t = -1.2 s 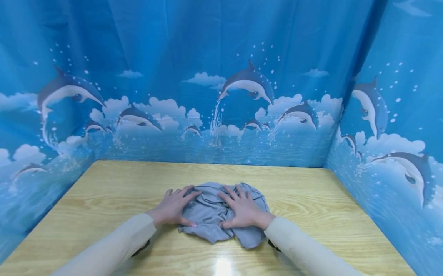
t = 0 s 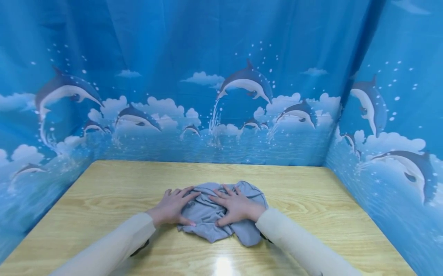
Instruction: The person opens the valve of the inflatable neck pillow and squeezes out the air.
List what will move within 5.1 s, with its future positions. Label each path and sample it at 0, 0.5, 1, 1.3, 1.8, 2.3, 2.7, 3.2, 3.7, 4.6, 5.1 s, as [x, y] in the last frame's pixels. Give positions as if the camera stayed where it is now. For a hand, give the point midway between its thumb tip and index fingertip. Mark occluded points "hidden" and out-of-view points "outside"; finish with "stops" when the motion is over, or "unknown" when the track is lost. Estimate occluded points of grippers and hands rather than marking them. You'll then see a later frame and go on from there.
right hand: [211, 209] [230, 204] [237, 204] [236, 204] [230, 211] [229, 218] [230, 216] [232, 213] [232, 215] [237, 212] [240, 213]

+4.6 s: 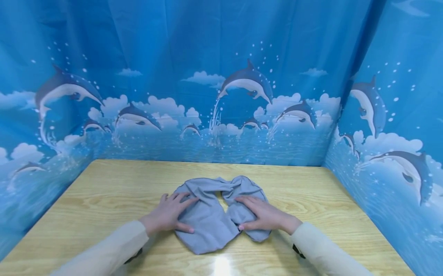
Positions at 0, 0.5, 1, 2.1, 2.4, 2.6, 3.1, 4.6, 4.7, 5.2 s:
left hand: [196, 213] [189, 212] [189, 213] [187, 217] [184, 216] [183, 215] unknown
right hand: [237, 212] [240, 212] [242, 212] [245, 214] [247, 214] unknown

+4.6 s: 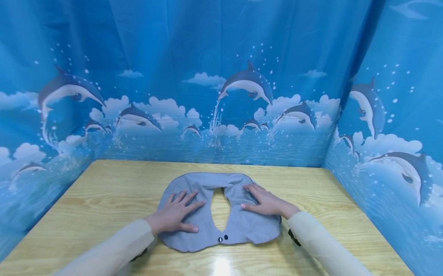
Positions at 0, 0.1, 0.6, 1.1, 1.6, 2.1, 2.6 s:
right hand: [242, 196] [242, 196] [244, 198] [234, 202] [230, 205] [231, 206] [238, 208]

